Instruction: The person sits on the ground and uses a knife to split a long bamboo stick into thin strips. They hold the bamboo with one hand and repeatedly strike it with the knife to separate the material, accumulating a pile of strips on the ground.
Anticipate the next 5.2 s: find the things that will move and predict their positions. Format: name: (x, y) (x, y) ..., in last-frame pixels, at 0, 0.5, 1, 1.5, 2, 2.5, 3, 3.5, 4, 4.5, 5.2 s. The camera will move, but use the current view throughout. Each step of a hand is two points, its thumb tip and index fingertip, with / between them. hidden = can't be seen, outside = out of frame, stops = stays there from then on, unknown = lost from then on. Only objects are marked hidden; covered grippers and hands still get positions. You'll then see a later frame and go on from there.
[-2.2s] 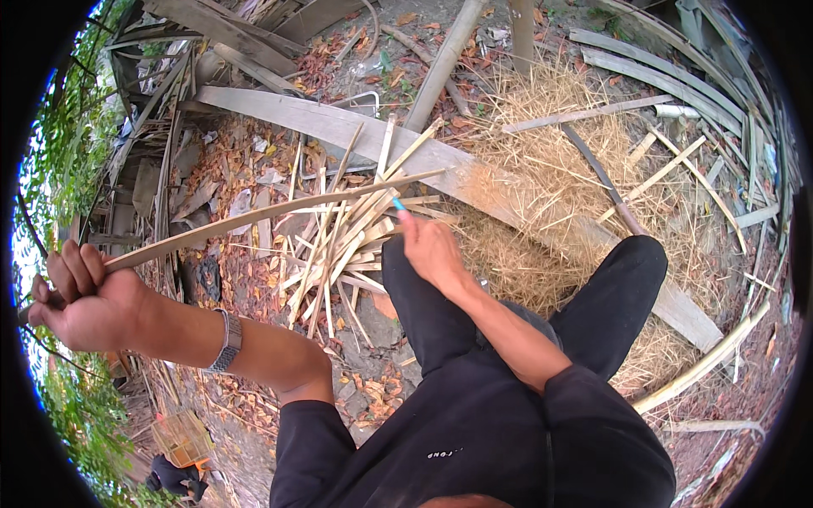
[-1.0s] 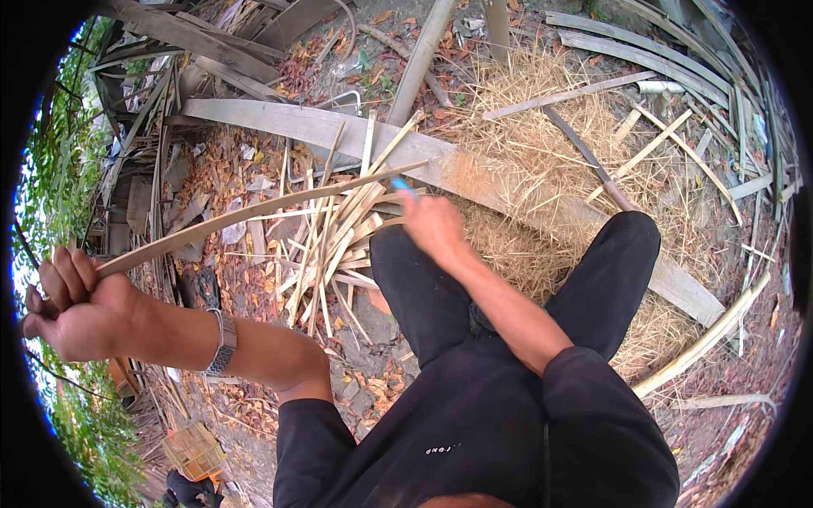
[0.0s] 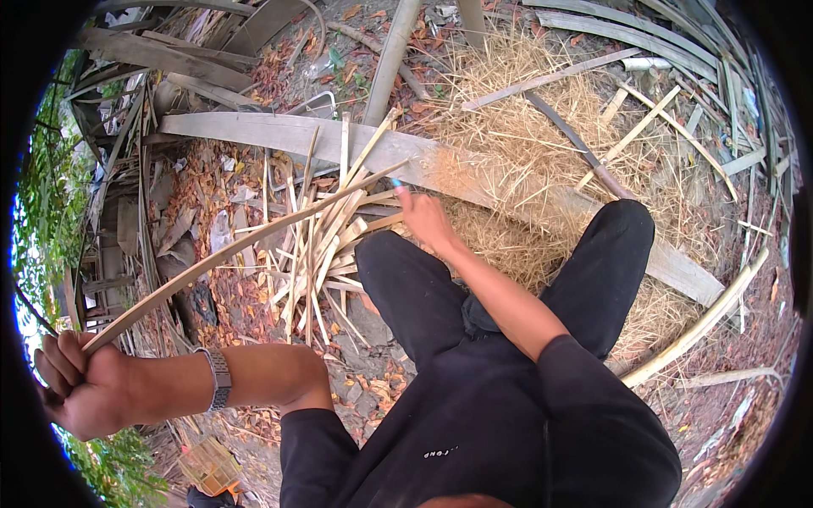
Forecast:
long flat bamboo strip: (222, 255) (225, 258) (225, 260) (183, 292) (135, 361) (136, 380) (283, 233) (295, 245) (325, 212) (345, 196) (333, 184)
small blue-handled knife: (396, 183) (417, 187) (420, 180) (347, 227) (244, 306) (452, 208) (469, 205) (292, 297) (360, 203) (367, 224) (363, 241)
right hand: (407, 188)/(418, 212) (421, 189)/(430, 209) (422, 184)/(431, 202) (372, 237)/(383, 262) (283, 345)/(306, 340) (464, 226)/(471, 239) (487, 235)/(489, 259) (336, 348)/(364, 336) (409, 230)/(428, 226) (410, 262)/(430, 270) (413, 288)/(442, 306)

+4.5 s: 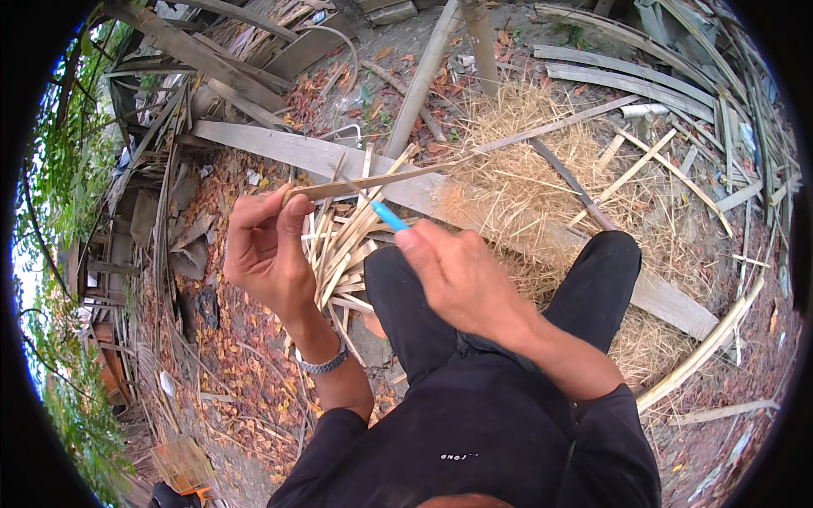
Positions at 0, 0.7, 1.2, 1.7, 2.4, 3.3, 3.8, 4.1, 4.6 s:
long flat bamboo strip: (368, 182) (363, 170) (368, 166) (359, 170) (374, 172) (380, 172) (372, 172) (376, 175) (387, 176)
small blue-handled knife: (380, 210) (377, 210) (362, 201) (430, 193) (398, 189) (376, 197) (393, 194) (430, 186) (487, 201)
left hand: (299, 200)/(282, 196) (309, 193)/(290, 190) (315, 189)/(299, 178) (286, 197)/(277, 190) (276, 197)/(269, 191) (282, 201)/(273, 203) (276, 198)/(270, 201) (270, 203)/(265, 206) (276, 208)/(268, 207)
right hand: (408, 236)/(424, 254) (407, 238)/(429, 268) (378, 243)/(406, 256) (443, 208)/(455, 233) (422, 206)/(435, 224) (399, 218)/(415, 243) (417, 206)/(425, 225) (443, 197)/(448, 222) (486, 199)/(495, 215)

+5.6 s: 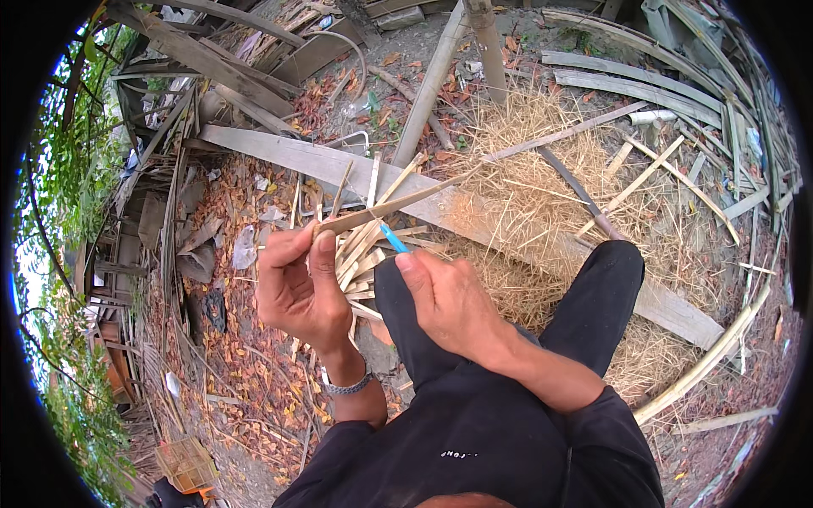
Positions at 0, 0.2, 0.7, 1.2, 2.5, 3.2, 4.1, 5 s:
long flat bamboo strip: (387, 207) (387, 211) (389, 206) (399, 195) (395, 196) (391, 197) (410, 196) (401, 184)
small blue-handled knife: (387, 232) (396, 230) (449, 217) (443, 195) (465, 194) (358, 256) (380, 247) (423, 207)
left hand: (321, 236)/(307, 233) (318, 236)/(306, 233) (310, 233)/(299, 230) (301, 226)/(294, 228) (301, 218)/(284, 215) (327, 243)/(309, 232) (336, 233)/(321, 220) (340, 225)/(327, 215)
right hand: (407, 256)/(425, 278) (406, 255)/(426, 270) (462, 231)/(467, 256) (457, 206)/(466, 238) (477, 210)/(482, 242) (378, 285)/(404, 291) (408, 281)/(425, 300) (435, 234)/(453, 253)

